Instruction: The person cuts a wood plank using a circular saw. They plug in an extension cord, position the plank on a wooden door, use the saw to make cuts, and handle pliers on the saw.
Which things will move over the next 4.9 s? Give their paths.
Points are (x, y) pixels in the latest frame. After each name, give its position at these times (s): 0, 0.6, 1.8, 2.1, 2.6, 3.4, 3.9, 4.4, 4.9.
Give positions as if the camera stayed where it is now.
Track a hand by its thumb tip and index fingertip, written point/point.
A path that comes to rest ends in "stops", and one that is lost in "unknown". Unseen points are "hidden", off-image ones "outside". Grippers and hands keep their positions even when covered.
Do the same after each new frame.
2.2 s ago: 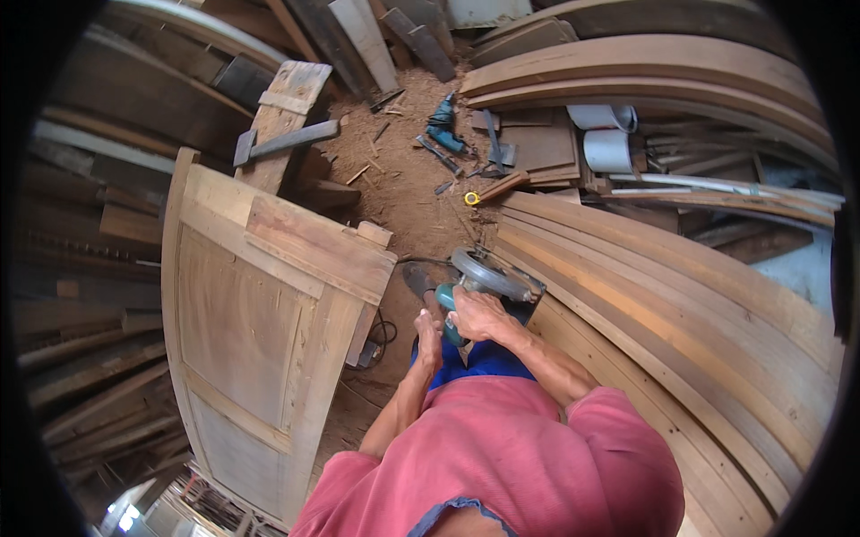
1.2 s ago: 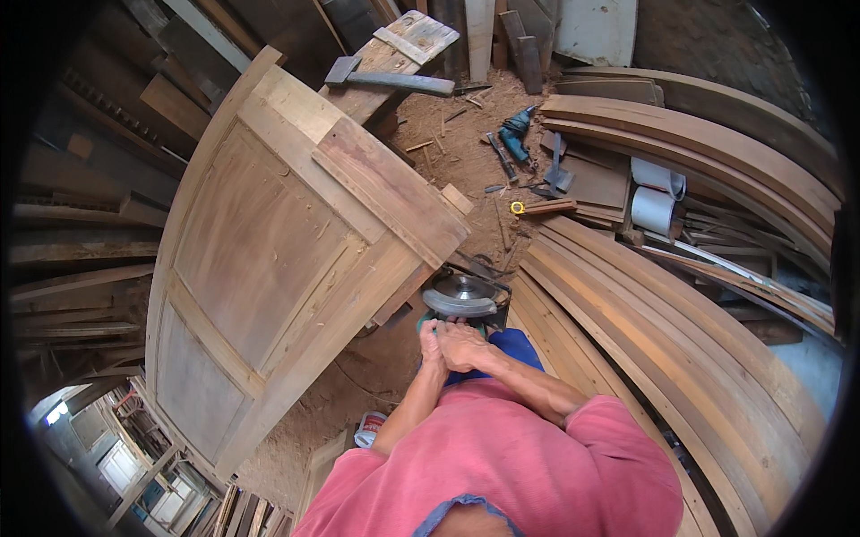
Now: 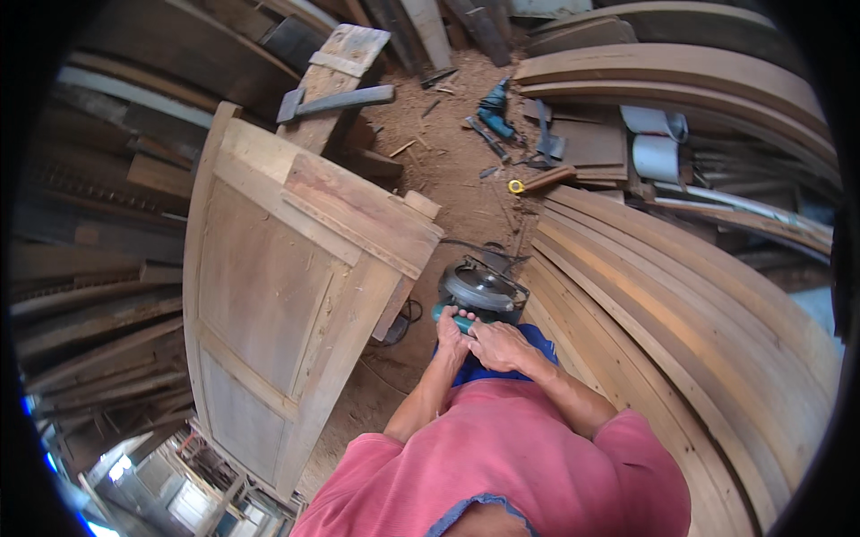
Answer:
teal circular saw: (477, 294) (480, 315) (471, 314) (471, 314) (473, 314) (458, 357) (442, 338) (438, 331) (429, 324)
left hand: (456, 305)/(457, 311) (454, 308)/(453, 310) (452, 304)/(451, 306) (454, 300)/(453, 303) (451, 300)/(449, 301) (422, 362)/(425, 362) (416, 346)/(415, 347) (411, 342)/(414, 335) (404, 336)/(410, 321)
right hand: (473, 347)/(479, 338) (456, 382)/(467, 368) (465, 409)/(462, 407) (455, 415)/(450, 415) (488, 424)/(485, 423) (512, 420)/(514, 420) (463, 378)/(466, 376) (451, 367)/(461, 358) (457, 361)/(463, 352)

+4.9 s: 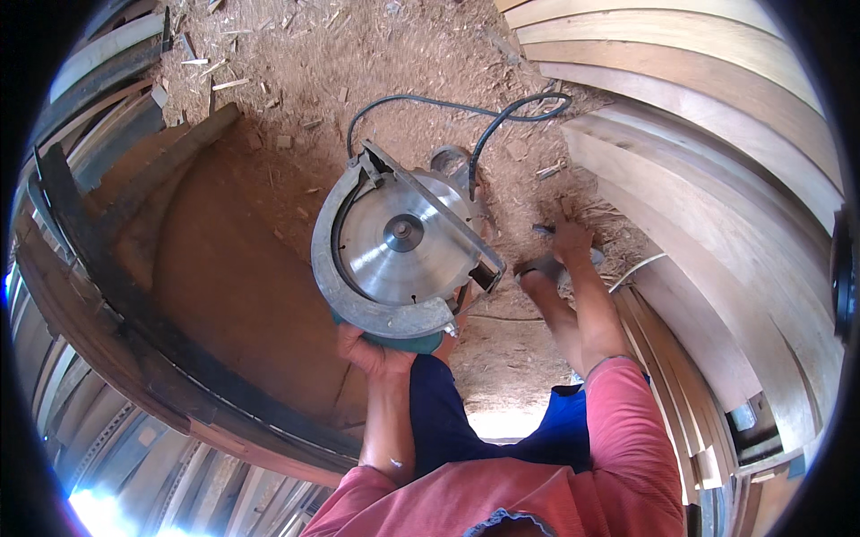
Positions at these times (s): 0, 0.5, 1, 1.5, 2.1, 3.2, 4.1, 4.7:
teal circular saw: (399, 251) (429, 278) (387, 475) (296, 485) (327, 487) (351, 530) outside outside
red-handled pliers: (546, 230) (598, 348) hidden hidden hidden hidden hidden hidden
left hand: (353, 322)/(362, 277) (376, 346)/(396, 294) (319, 485)/(323, 480) (271, 486)/(275, 479) (285, 487)/(288, 482) (279, 514)/(287, 508) (274, 536)/(282, 525) (262, 522)/(263, 517)
right hand: (563, 237)/(563, 216) (580, 354)/(589, 334) outside outside outside outside outside outside

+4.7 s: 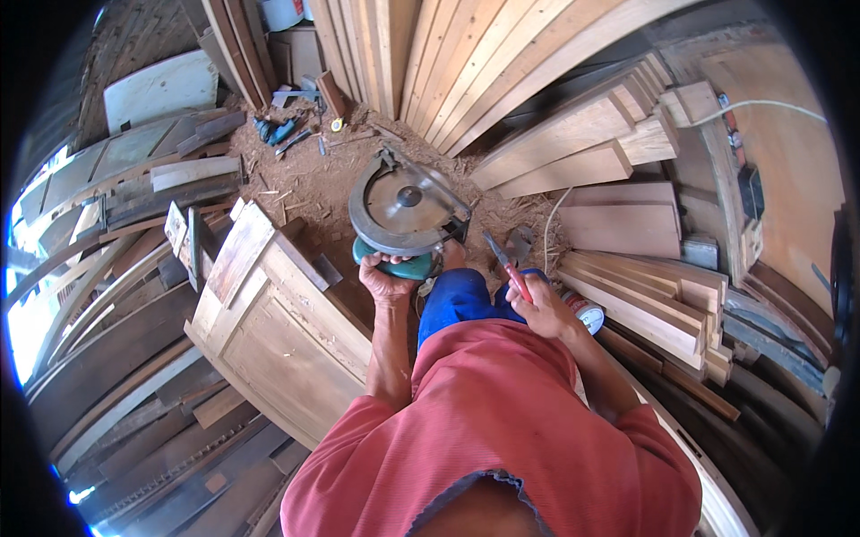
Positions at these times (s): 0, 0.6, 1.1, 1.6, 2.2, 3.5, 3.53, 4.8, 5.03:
teal circular saw: (404, 213) (396, 230) (423, 229) (419, 225) (436, 227) (435, 242) (440, 239) (437, 217) (431, 227)
red-handled pliers: (508, 266) (550, 221) (550, 221) (550, 221) (550, 221) (520, 207) (523, 207) (482, 201) (464, 227)
left hand: (376, 256)/(376, 258) (368, 284)/(373, 251) (386, 281)/(394, 245) (389, 270)/(388, 268) (411, 259)/(413, 263) (413, 271)/(417, 259) (416, 271)/(420, 258) (419, 239)/(422, 243) (417, 249)/(418, 251)
right hand: (513, 302)/(509, 296) (526, 206)/(526, 206) (508, 217)/(504, 221) (522, 230)/(517, 240) (450, 307)/(460, 303) (537, 217)/(540, 213) (538, 219)/(541, 215) (520, 277)/(504, 269) (512, 289)/(501, 285)

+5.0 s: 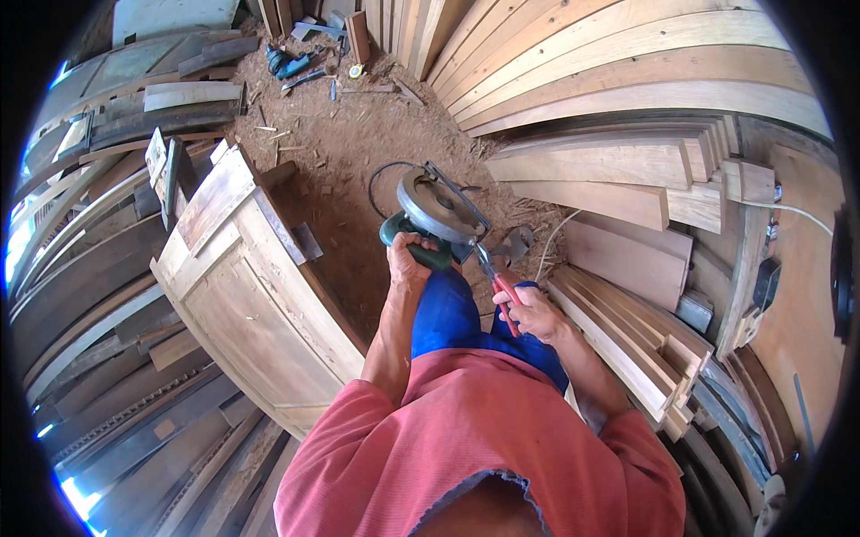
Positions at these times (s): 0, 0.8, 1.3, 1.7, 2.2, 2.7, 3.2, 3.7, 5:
teal circular saw: (434, 216) (430, 217) (439, 218) (442, 223) (444, 223) (444, 213) (444, 221) (449, 215) (456, 217)
red-handled pliers: (496, 279) (484, 290) (489, 295) (497, 300) (497, 296) (493, 298) (494, 297) (496, 297) (489, 307)
left hand: (413, 236)/(413, 239) (411, 238)/(411, 240) (414, 237)/(415, 241) (418, 239)/(418, 241) (421, 239)/(422, 239) (420, 230)/(421, 233) (420, 235)/(421, 238) (427, 229)/(428, 230) (430, 232)/(430, 232)
right hand: (506, 310)/(496, 301) (499, 314)/(488, 311) (505, 323)/(495, 319) (504, 326)/(496, 323) (506, 328)/(497, 323) (509, 324)/(500, 315) (499, 330)/(492, 325) (504, 329)/(494, 322) (490, 343)/(492, 336)

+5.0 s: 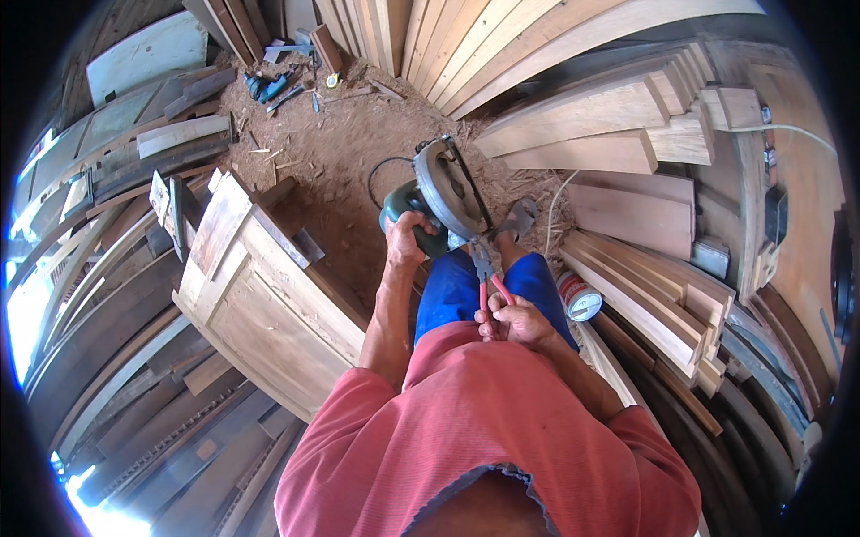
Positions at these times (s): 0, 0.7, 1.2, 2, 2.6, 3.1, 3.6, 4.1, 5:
teal circular saw: (442, 197) (431, 203) (443, 214) (404, 211) (371, 184) (270, 190) (216, 152) (192, 163) (205, 172)
red-handled pliers: (486, 278) (538, 238) (534, 196) hidden hidden hidden hidden hidden hidden
left hand: (420, 216)/(420, 216) (408, 212)/(408, 216) (425, 219)/(424, 221) (388, 217)/(416, 207) (322, 236)/(282, 224) (326, 230)/(285, 216) (333, 240)/(295, 224) stops
right hand: (495, 314)/(496, 307) (544, 250)/(545, 242) (542, 217)/(541, 214) (401, 217)/(412, 206) (367, 192)/(376, 190) (276, 204)/(281, 182) (222, 161)/(229, 153) (197, 162)/(202, 156) (214, 174)/(216, 171)

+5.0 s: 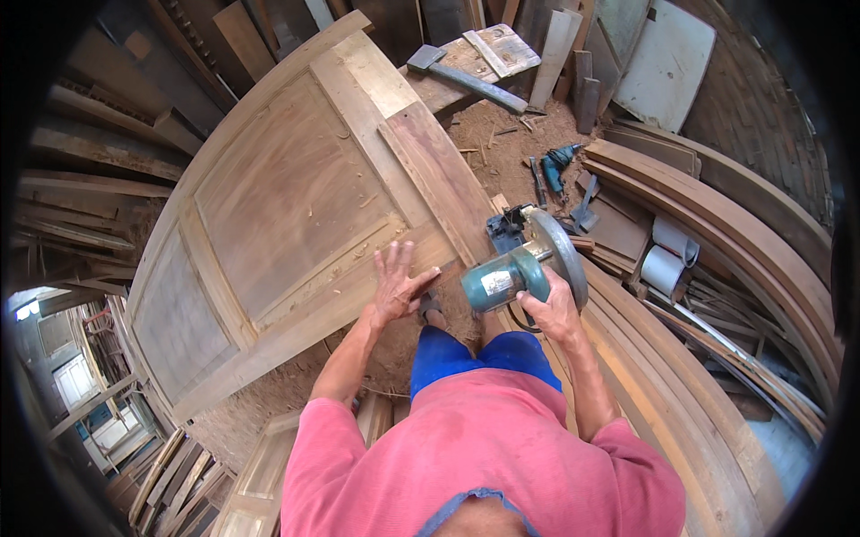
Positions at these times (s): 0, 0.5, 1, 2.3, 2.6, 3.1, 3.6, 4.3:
teal circular saw: (528, 264) (517, 271) (505, 270) (494, 260) (490, 252) (481, 237) (463, 211) (549, 255)
left hand: (414, 303)/(434, 270) (415, 301)/(410, 258) (417, 302)/(412, 259) (417, 302)/(413, 258) (416, 301)/(412, 258) (416, 302)/(412, 259) (415, 304)/(411, 261) (406, 305)/(402, 261)
right hand: (523, 293)/(523, 279) (521, 303)/(524, 291) (509, 307)/(511, 294) (497, 297)/(498, 283) (493, 288)/(494, 275) (483, 274)/(481, 258) (460, 243)/(461, 221) (543, 282)/(543, 263)

